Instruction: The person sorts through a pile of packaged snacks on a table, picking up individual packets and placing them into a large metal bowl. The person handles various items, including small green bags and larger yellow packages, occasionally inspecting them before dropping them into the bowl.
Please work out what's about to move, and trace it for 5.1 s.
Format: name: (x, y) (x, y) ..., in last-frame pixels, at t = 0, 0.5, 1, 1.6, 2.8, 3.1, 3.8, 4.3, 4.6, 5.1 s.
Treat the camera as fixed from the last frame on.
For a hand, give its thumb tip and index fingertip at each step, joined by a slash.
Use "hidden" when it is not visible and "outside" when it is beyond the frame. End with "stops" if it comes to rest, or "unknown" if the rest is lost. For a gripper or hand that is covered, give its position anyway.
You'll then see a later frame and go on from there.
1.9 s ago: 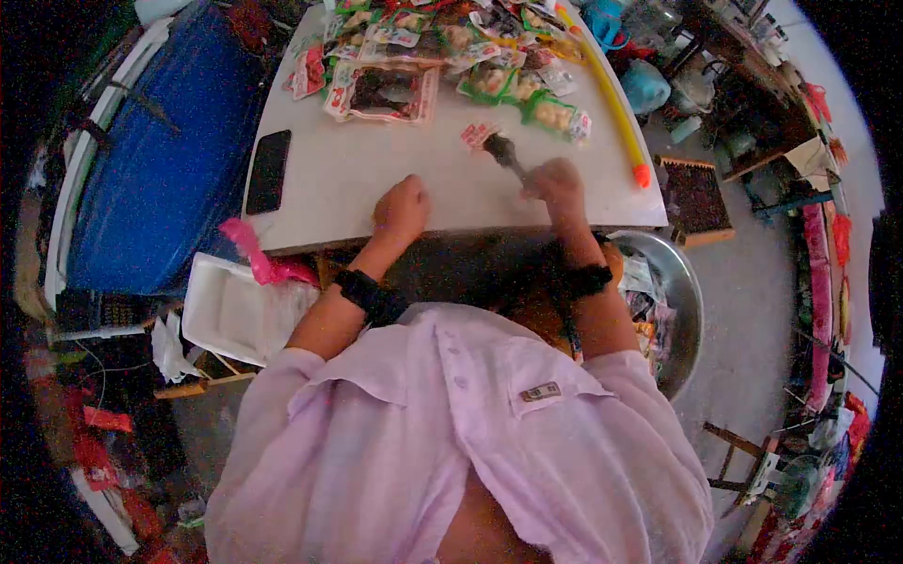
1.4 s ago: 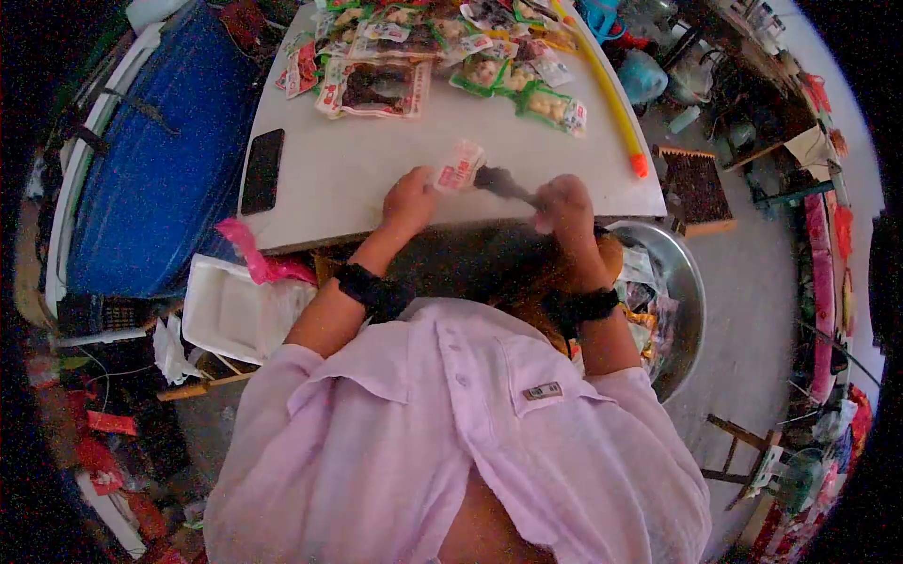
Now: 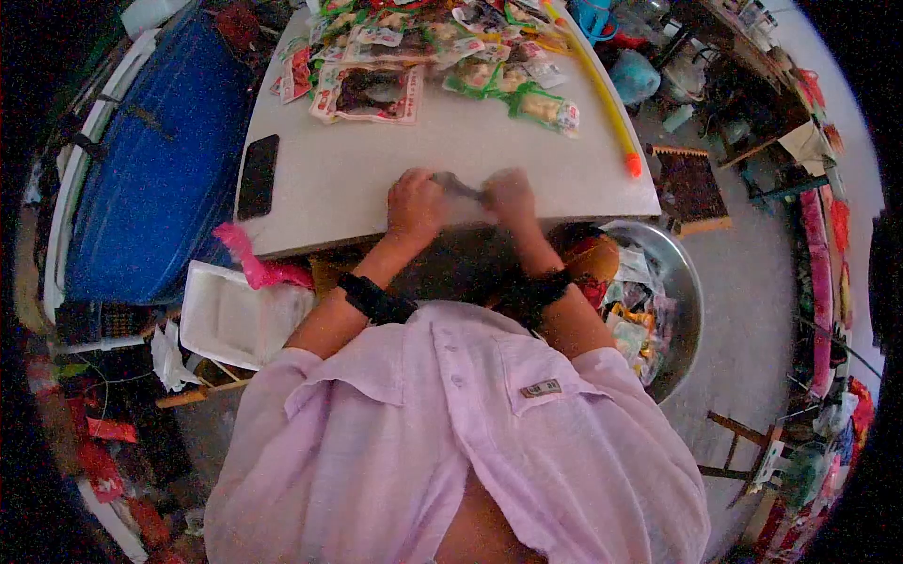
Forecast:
clear drumstick packet with red label: (454, 186) (417, 181) (412, 175) (394, 167) (400, 167) (400, 167) (400, 167) (400, 167) (466, 216) (449, 177)
red-and-white twin drumstick pack: (367, 93) (367, 93) (367, 93) (367, 93) (383, 101) (384, 101) (392, 56) (547, 228) (625, 299) (665, 338)
left hand: (439, 193)/(436, 188) (444, 204)/(442, 199) (441, 205)/(438, 203) (440, 213)/(435, 197) (326, 102)/(327, 100) (328, 108)/(325, 111) (361, 48)/(361, 30) (463, 187)/(498, 142) (461, 196)/(461, 169) (420, 196)/(414, 169)
right hand: (488, 192)/(495, 185) (460, 199)/(468, 195) (465, 207)/(477, 197) (484, 172)/(491, 164) (513, 155)/(514, 147) (510, 157)/(512, 148) (516, 151)/(523, 145) (565, 248)/(548, 237) (663, 326)/(651, 297) (666, 345)/(666, 344)

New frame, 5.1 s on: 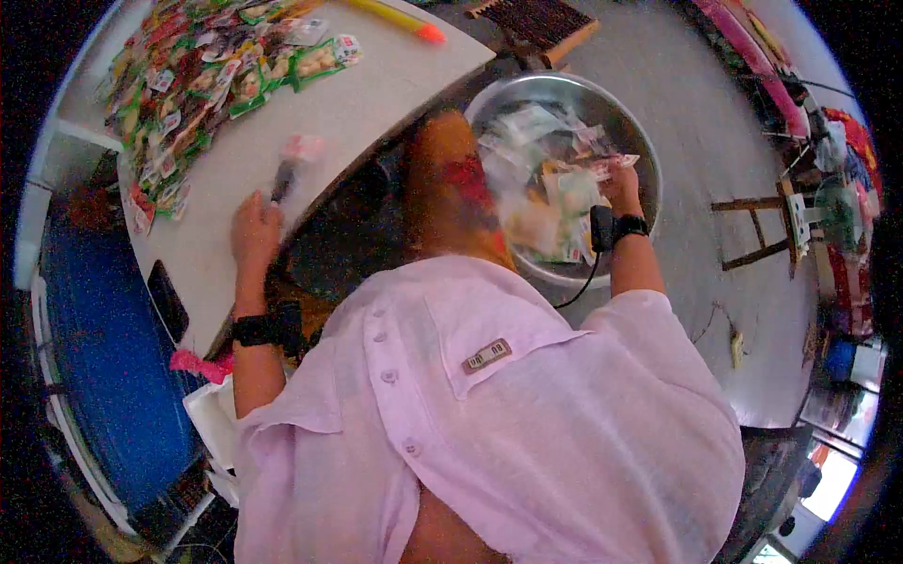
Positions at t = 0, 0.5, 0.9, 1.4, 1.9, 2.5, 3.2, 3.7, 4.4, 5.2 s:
clear drumstick packet with red label: (286, 176) (239, 193) stops
red-and-white twin drumstick pack: (598, 158) (536, 167) hidden hidden hidden hidden hidden (546, 165) stops
red-and-white twin drumstick pack: (173, 132) (173, 132) (173, 132) (179, 131) (180, 114) (193, 154) (216, 118) (393, 125) (615, 156) (565, 142)
left hand: (273, 208)/(257, 193) (222, 218)/(209, 214) (201, 124)/(192, 114) (201, 116)/(200, 113) (203, 112)/(201, 110) (227, 147)/(225, 142) (200, 102)/(194, 116) (314, 135)/(317, 131) (209, 174)/(205, 169) (201, 102)/(201, 101)
right hand: (602, 164)/(603, 163) (555, 164)/(561, 163) (475, 86)/(476, 84) (479, 100)/(479, 99) (476, 105)/(478, 102) (472, 107)/(472, 102) (404, 97)/(407, 89) (444, 124)/(432, 117) (634, 147)/(628, 148) (580, 136)/(582, 140)

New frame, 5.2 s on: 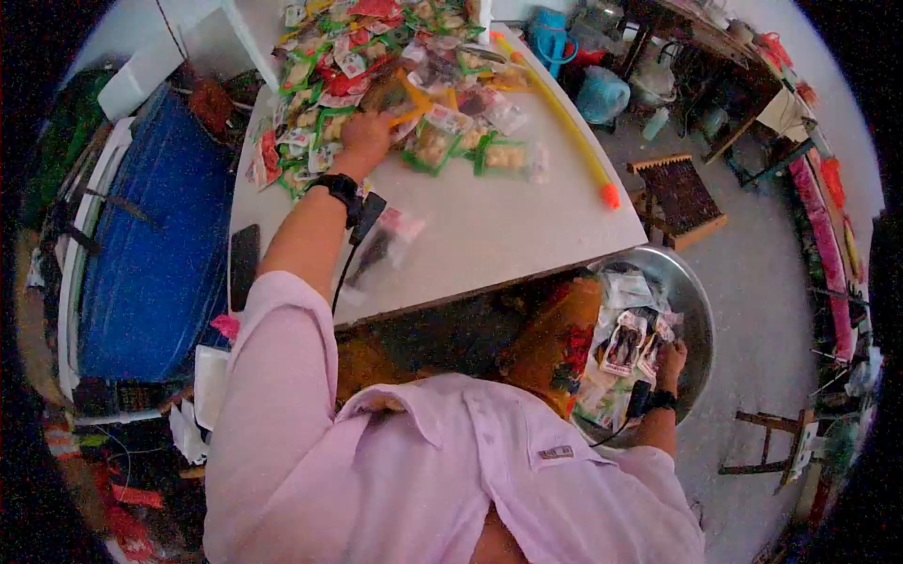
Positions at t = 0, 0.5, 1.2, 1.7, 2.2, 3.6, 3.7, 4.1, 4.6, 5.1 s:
clear drumstick packet with red label: (377, 250) (377, 250) (377, 250) (377, 250) (398, 252) (362, 252) stops
large yellow snack package: (397, 97) (386, 65) (536, 308) (703, 360) (660, 392) hidden hidden (629, 389) stops
clear drumstick packet with red label: hidden hidden hidden hidden hidden hidden hidden hidden (397, 96) (392, 182)
left hand: (383, 127)/(381, 124) (338, 70)/(331, 65) (458, 287)/(466, 287) (394, 269)/(387, 249) (400, 275)/(394, 259) (317, 224)/(315, 210) (329, 234)/(329, 220) (349, 185)/(347, 177) (387, 130)/(388, 125) (334, 173)/(333, 171)
right hand: (669, 341)/(669, 346) (666, 295)/(667, 291) (602, 333)/(593, 315) (713, 376)/(714, 372) (681, 407)/(676, 404) (493, 237)/(492, 231) (482, 238)/(484, 232) (476, 244)/(477, 236) (478, 248)/(479, 236) (477, 238)/(479, 231)

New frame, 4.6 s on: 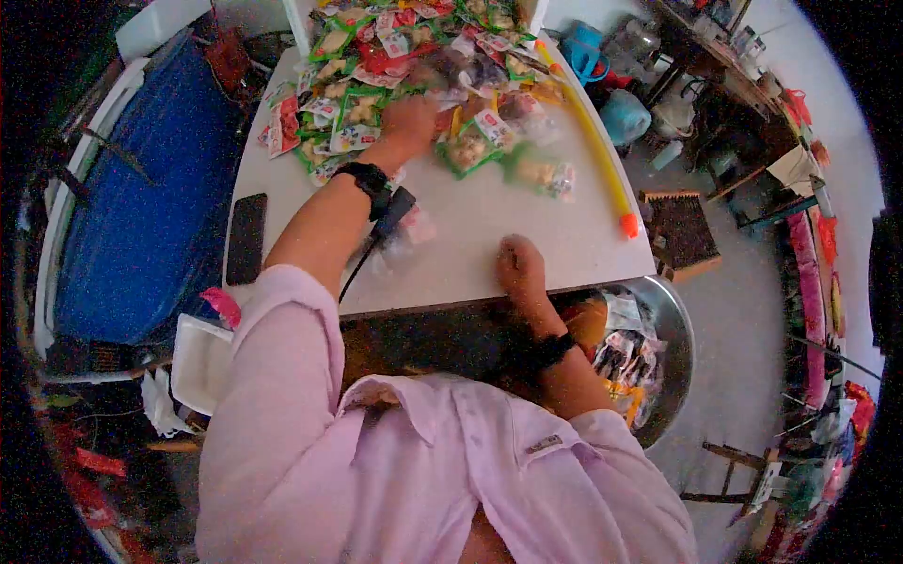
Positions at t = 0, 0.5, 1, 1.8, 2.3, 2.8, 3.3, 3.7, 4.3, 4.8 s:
clear drumstick packet with red label: (401, 233) (401, 233) (401, 233) (401, 233) (367, 242) (367, 250) (368, 253) (367, 242) (404, 251) (379, 240)
clear drumstick packet with red label: (440, 82) (433, 173) (474, 322) (523, 321) (527, 258) (507, 261) (511, 268) (519, 268) (536, 266) (545, 276)
left hand: (423, 115)/(424, 110) (371, 152)/(369, 149) (440, 314)/(437, 305) (454, 329)/(461, 320) (379, 287)/(381, 272) (427, 285)/(411, 271) (431, 291)/(415, 287) (320, 255)/(305, 255) (348, 269)/(349, 264) (328, 202)/(343, 179)
right hand: (502, 255)/(505, 243) (508, 246)/(509, 239) (525, 296)/(506, 296) (566, 299)/(560, 285) (557, 282)/(555, 272) (538, 281)/(535, 270) (531, 294)/(537, 281) (551, 287)/(551, 275) (551, 296)/(558, 279) (557, 306)/(566, 292)

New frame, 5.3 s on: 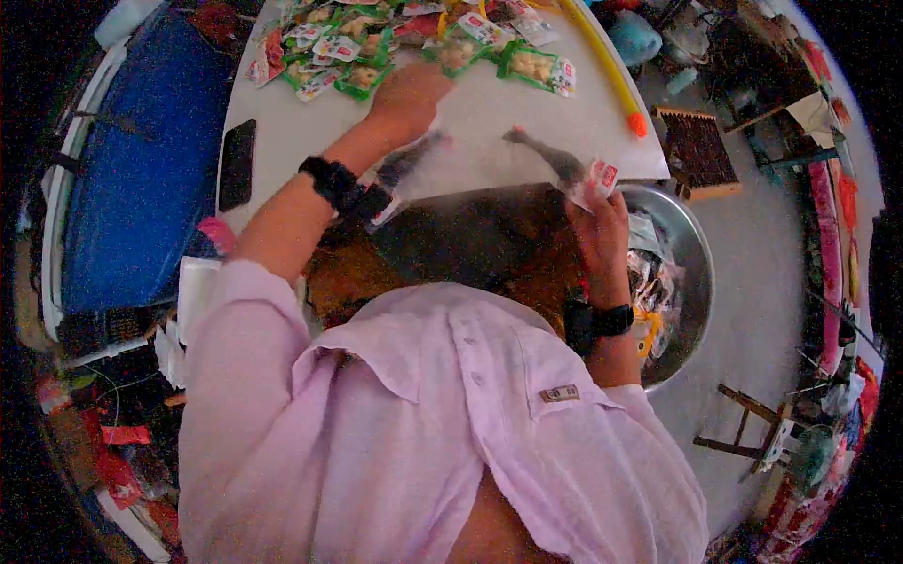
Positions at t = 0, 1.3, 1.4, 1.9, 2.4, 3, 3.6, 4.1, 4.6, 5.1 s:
clear drumstick packet with red label: (401, 166) (374, 127) (373, 134) (373, 134) (375, 137) stops
clear drumstick packet with red label: (563, 164) (556, 148) (553, 147) (529, 151) (498, 158) (519, 152) (518, 223) (520, 153) (477, 171) (408, 164)
left hand: (433, 98)/(440, 88) (348, 149)/(352, 140) (347, 176)/(350, 166) (435, 176)/(424, 166) (418, 162)/(415, 162) (425, 165)/(418, 153) (501, 210)/(517, 189) (447, 177)/(432, 160) (428, 168)/(420, 167) (440, 179)/(434, 174)
right hand: (575, 196)/(588, 178) (580, 178)/(583, 168) (582, 173)/(584, 163) (555, 182)/(557, 169) (536, 175)/(534, 163) (560, 167)/(557, 155) (541, 197)/(530, 179) (557, 202)/(551, 188) (524, 204)/(517, 192) (464, 207)/(461, 194)

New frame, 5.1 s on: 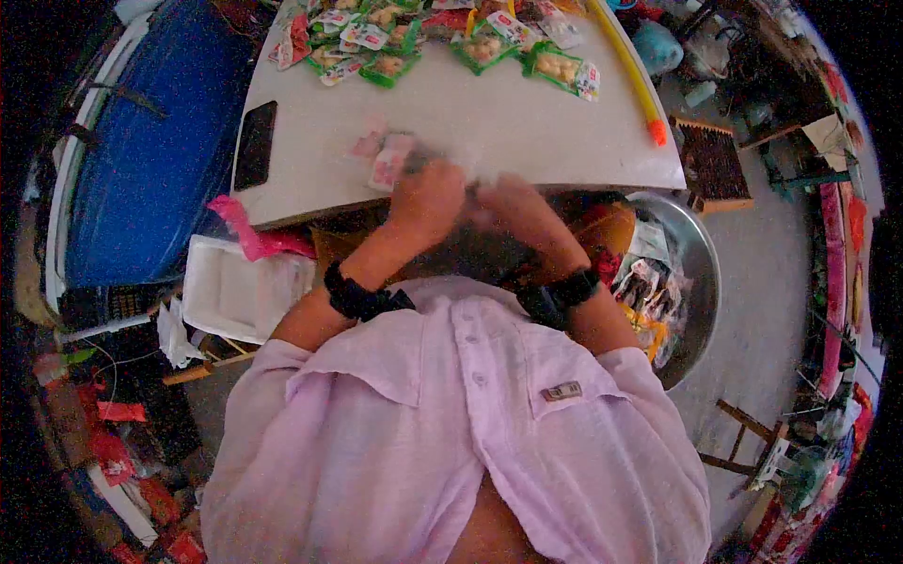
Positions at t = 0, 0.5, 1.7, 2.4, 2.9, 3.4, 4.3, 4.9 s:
clear drumstick packet with red label: (395, 145) (407, 147) (589, 159) (641, 324) hidden hidden hidden hidden
clear drumstick packet with red label: (423, 169) (397, 165) (555, 164) (622, 325) hidden hidden hidden hidden
empty clear plastic bag: hidden hidden hidden hidden hidden (257, 288) (251, 309) (279, 133)
left hand: (456, 187)/(450, 181) (457, 205)/(453, 197) (432, 241)/(440, 224) (401, 275)/(401, 262) (398, 265)/(398, 256) (282, 295)/(269, 287) (228, 312)/(226, 310) (344, 142)/(342, 147)
right hand: (480, 217)/(477, 203) (455, 206)/(452, 201) (603, 221)/(599, 216) (642, 350)/(644, 350) (671, 352)/(672, 354) (644, 223)/(647, 218) (618, 216)/(619, 207) (524, 134)/(524, 124)

